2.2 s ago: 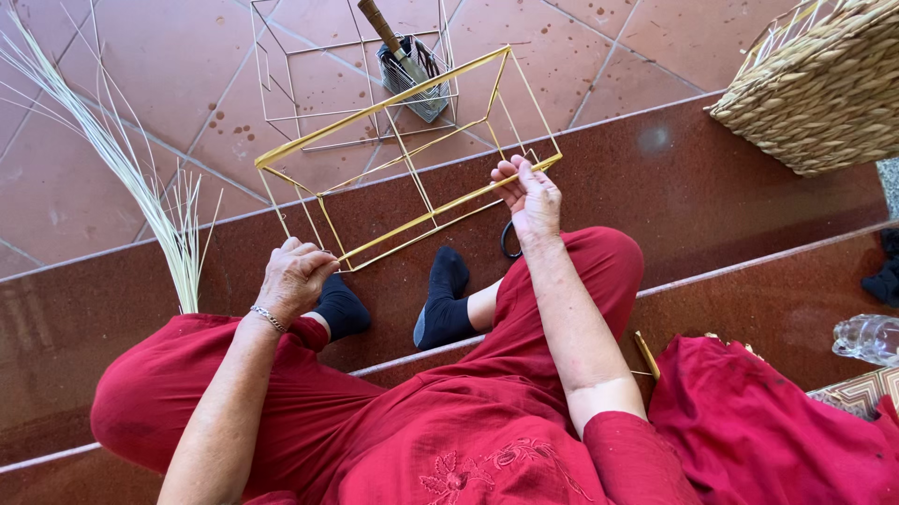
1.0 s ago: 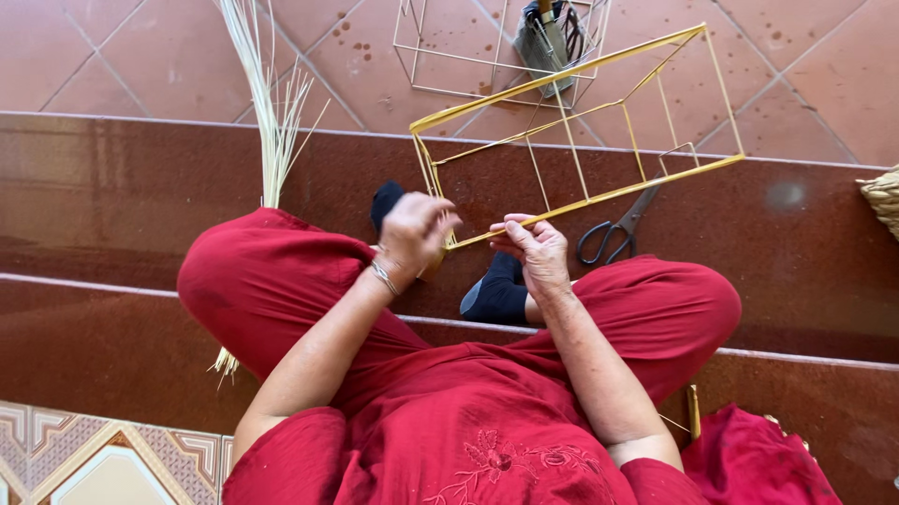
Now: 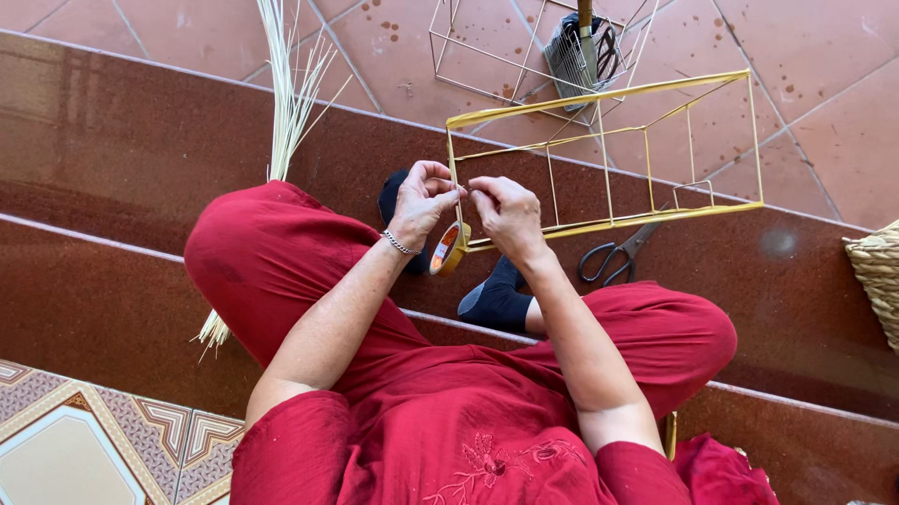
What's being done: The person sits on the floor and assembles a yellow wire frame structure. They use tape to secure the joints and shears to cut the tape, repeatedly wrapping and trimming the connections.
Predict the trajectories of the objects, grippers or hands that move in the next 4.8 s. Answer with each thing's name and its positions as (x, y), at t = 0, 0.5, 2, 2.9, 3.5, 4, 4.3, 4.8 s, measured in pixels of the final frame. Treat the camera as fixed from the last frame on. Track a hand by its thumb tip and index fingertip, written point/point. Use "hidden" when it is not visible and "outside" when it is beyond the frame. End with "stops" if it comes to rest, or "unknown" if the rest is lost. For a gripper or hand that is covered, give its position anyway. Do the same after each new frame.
yellow taped wire frame: (604, 159) (599, 161) (599, 157) (595, 136) (612, 160) (599, 158) (604, 154) (622, 157)
roll of yellow tape: (449, 250) (449, 250) hidden (615, 221) (505, 207) (408, 184) (425, 179) (400, 179)
left hand: (459, 192)/(448, 173) (457, 194)/(450, 178) (460, 252)/(450, 254) (608, 221)/(625, 216) (523, 188)/(508, 208) (462, 183)/(418, 164) (464, 177)/(438, 150) (510, 231)/(485, 219)
right hand: (474, 189)/(472, 181) (480, 173)/(477, 175) (455, 246)/(473, 246) (707, 219)/(701, 224) (689, 244)/(697, 245) (696, 248)/(705, 246) (700, 247)/(710, 246) (712, 238)/(724, 235)

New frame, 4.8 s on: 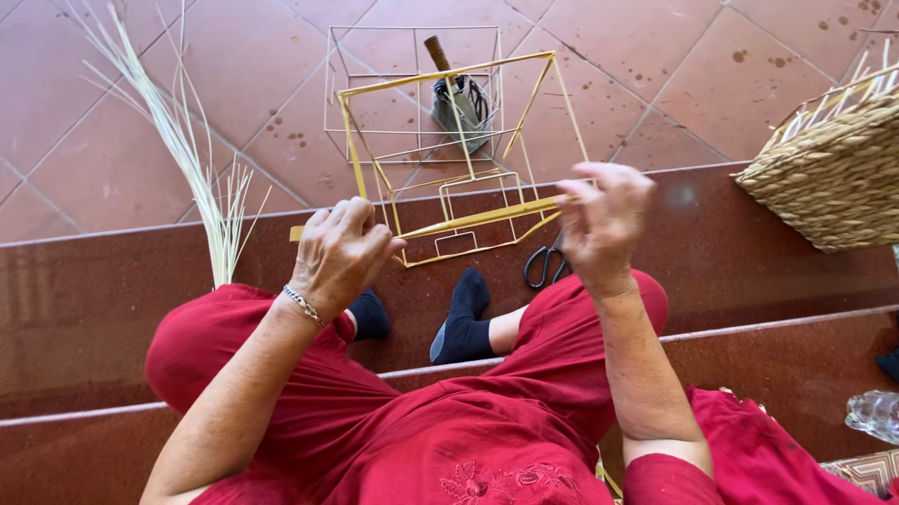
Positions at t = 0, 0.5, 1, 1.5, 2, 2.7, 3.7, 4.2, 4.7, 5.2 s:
yellow taped wire frame: (461, 157) (461, 150) (479, 147) (481, 148) (474, 152) (473, 155) (477, 151) (489, 148) (486, 145) (471, 149)
roll of yellow tape: (299, 234) (320, 244) (358, 254) (366, 259) (374, 265) (372, 268) hidden hidden (408, 288) (405, 286)
black-handled shears: (548, 261) (548, 261) (548, 261) (548, 261) (548, 261) (548, 261) (548, 261) (560, 248) (551, 247) (638, 235)
left hand: (402, 246)/(378, 242) (403, 249)/(398, 248) (455, 261)/(444, 255) (457, 261)/(450, 258) (460, 271)/(456, 263) (460, 273)/(446, 276) (459, 280)/(449, 271) (458, 276)/(448, 267) (429, 282)/(414, 251) (429, 277)/(419, 269)
right hand: (558, 194)/(565, 189) (573, 170)/(577, 173) (559, 197)/(554, 195) (532, 206)/(522, 200) (525, 198)/(518, 181) (567, 185)/(552, 166) (609, 146)/(594, 141) (548, 245)/(560, 248) (542, 256)/(564, 252) (661, 269)/(620, 237)

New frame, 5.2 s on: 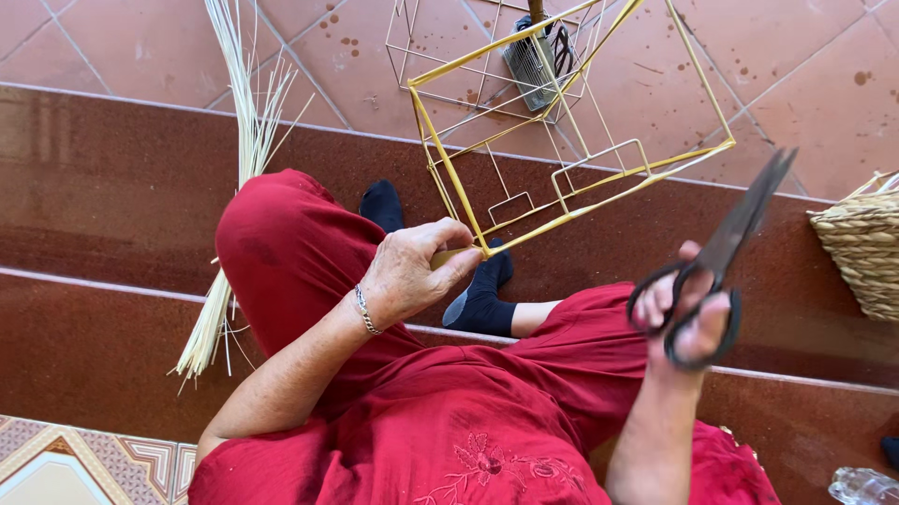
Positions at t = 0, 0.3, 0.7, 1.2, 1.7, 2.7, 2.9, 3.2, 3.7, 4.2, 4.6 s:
yellow taped wire frame: (562, 123) (563, 121) (562, 117) (567, 112) (549, 127) (532, 132) (500, 138) (497, 108) (521, 77) (574, 103) (583, 123)
roll of yellow tape: (447, 258) (440, 261) (437, 264) (457, 272) (492, 283) (410, 229) (349, 208) (336, 151) (339, 64) (450, 278) (544, 264)
black-handled shears: (714, 267) (584, 363) (545, 335) (544, 336) (670, 223) (638, 255) stops
left hand: (476, 256)/(466, 243) (463, 253)/(463, 245) (466, 260)/(467, 253) (467, 274)/(462, 268) (488, 286)/(484, 275) (398, 224)/(396, 221) (356, 180)/(356, 179) (341, 119)/(340, 117) (335, 7)/(331, 8) (455, 263)/(454, 257) (536, 264)/(552, 253)
right hand: (724, 309)/(684, 259) (622, 411)/(562, 338) (564, 379)/(528, 309) (552, 378)/(536, 314) (649, 210)/(659, 214) (734, 153)/(728, 127) (713, 123)/(707, 79) (622, 127)/(635, 92) (619, 107)/(627, 104) (608, 204)/(613, 215) (615, 232)/(646, 216)

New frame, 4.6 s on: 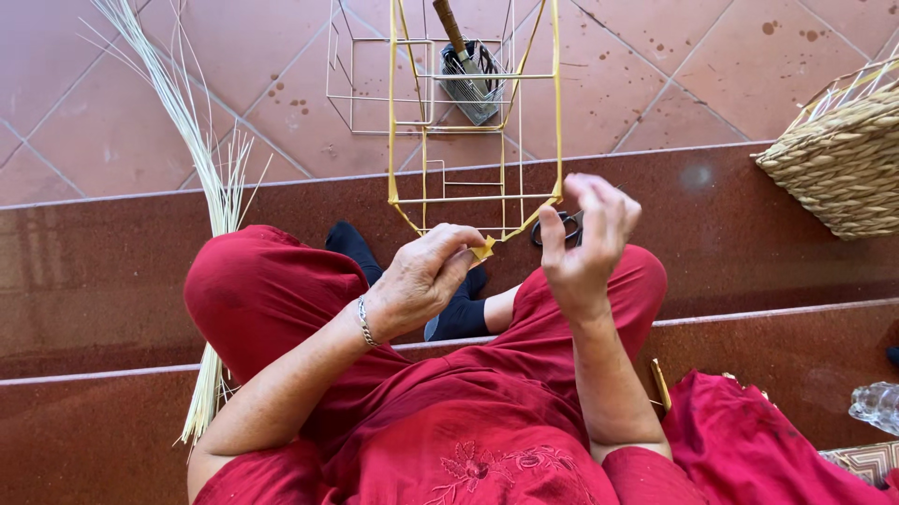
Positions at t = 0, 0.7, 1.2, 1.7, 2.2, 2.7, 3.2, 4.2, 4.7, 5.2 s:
yellow taped wire frame: (475, 112) (475, 112) (475, 112) (477, 101) (481, 106) (477, 111) (479, 111) (474, 104) (483, 89) (476, 103)
roll of yellow tape: (478, 252) (488, 307) (510, 255) (505, 231) (442, 243) (363, 221) hidden hidden (424, 217) (408, 231)
black-handled shears: (559, 229) (559, 229) (559, 229) (559, 229) (559, 229) (559, 229) (559, 229) (559, 229) (582, 208) (596, 193)
left hand: (471, 255)/(481, 241) (479, 311)/(488, 301) (493, 288)/(506, 243) (507, 253)/(506, 218) (438, 249)/(441, 233) (402, 219)/(360, 217) (413, 234)/(410, 214) (413, 226)/(415, 217) (429, 238)/(420, 230) (428, 244)/(409, 186)
right hand: (537, 208)/(562, 187) (500, 311)/(503, 304) (563, 216)/(572, 224) (560, 206)/(567, 207) (561, 206)/(587, 201) (560, 210)/(581, 212) (557, 213)/(547, 207) (592, 171)/(604, 161) (539, 239)/(574, 231) (573, 203)/(589, 207)

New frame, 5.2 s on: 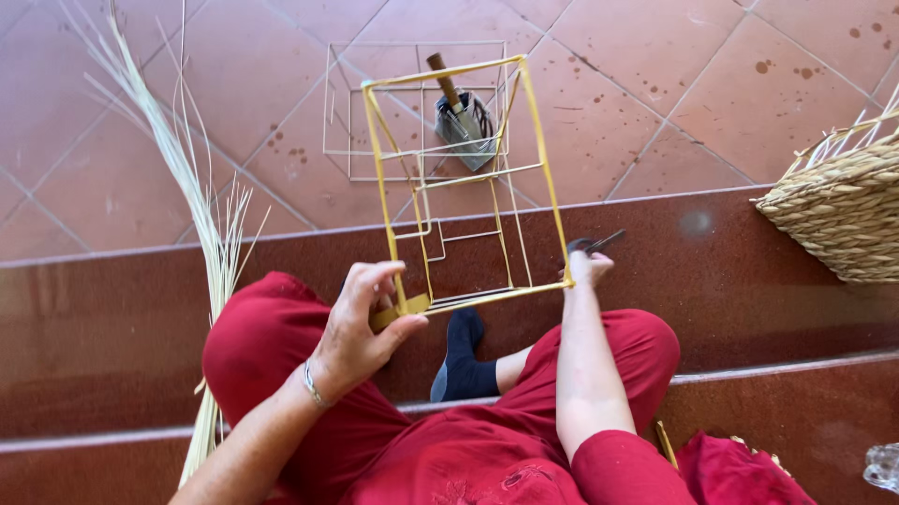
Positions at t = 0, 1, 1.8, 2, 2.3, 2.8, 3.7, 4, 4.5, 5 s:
yellow taped wire frame: (465, 189) (448, 197) (456, 197) (456, 197) (456, 197) (455, 197) (407, 196) (404, 209) (409, 231) (444, 187)
roll of yellow tape: (400, 310) (375, 335) (383, 353) (382, 378) (424, 373) (471, 364) (302, 293) (293, 285) (281, 299) (245, 261)
black-handled shears: (593, 247) (447, 434) (413, 424) (490, 435) (617, 256) (578, 263) (548, 342) stops
left hand: (421, 320)/(400, 267) (389, 319)/(390, 313) (394, 336)/(395, 333) (393, 369)/(387, 366) (423, 370)/(419, 367) (470, 364)/(463, 355) (300, 254)/(302, 255) (288, 242)/(294, 242) (290, 265)/(295, 265) (206, 216)/(210, 220)
right hand: (571, 248)/(589, 251) (500, 451)/(469, 382) (443, 438)/(444, 362) (509, 449)/(518, 365) (617, 247)/(631, 234) (554, 264)/(577, 261) (552, 194)/(566, 132) (518, 176)/(500, 138) (532, 189)/(510, 192) (526, 238)/(508, 238)

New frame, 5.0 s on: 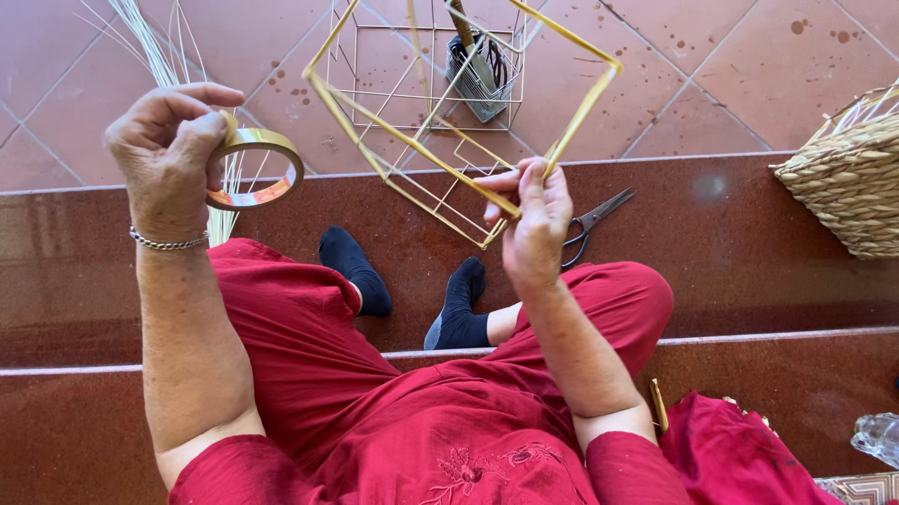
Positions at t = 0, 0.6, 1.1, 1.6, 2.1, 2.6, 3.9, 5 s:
yellow taped wire frame: (461, 105) (442, 133) (439, 148) (439, 148) (439, 148) (439, 148) (425, 148) (443, 166)
roll of yellow tape: (253, 168) (304, 201) (411, 328) (403, 325) (394, 322) hidden (298, 174) hidden
left hand: (213, 115)/(218, 119) (274, 156)/(277, 157) (409, 324)/(411, 315) (439, 353)/(440, 329) (363, 367)/(376, 337) (362, 159)/(344, 157) (393, 150)/(386, 146) (409, 168)/(393, 165)
right hand: (543, 165)/(524, 166) (404, 267)/(415, 248) (447, 325)/(445, 306) (454, 336)/(459, 335) (513, 273)/(525, 276) (509, 103)/(519, 107) (485, 112)/(483, 106) (506, 126)/(504, 129)

